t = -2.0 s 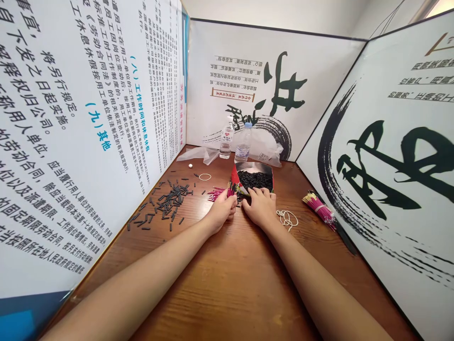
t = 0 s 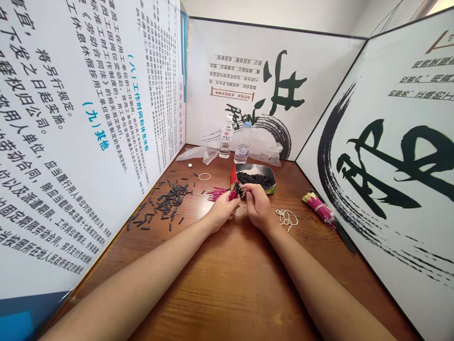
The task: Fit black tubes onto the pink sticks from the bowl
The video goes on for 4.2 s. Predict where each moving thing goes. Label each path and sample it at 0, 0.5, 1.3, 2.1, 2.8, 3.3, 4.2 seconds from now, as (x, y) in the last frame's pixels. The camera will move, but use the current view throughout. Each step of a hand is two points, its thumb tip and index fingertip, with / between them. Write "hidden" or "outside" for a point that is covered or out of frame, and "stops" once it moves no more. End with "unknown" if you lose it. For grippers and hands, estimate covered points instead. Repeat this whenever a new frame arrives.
left hand: (244, 199)/(238, 198) (241, 195)/(234, 197) (241, 195)/(233, 198) (236, 192)/(232, 197) (230, 189)/(234, 200) (230, 187)/(232, 195) (237, 199)/(232, 199)
right hand: (248, 193)/(241, 189) (242, 194)/(243, 191) (240, 194)/(241, 195) (242, 197)/(236, 190) (240, 196)/(238, 185) (234, 200)/(233, 198) (239, 198)/(239, 199)

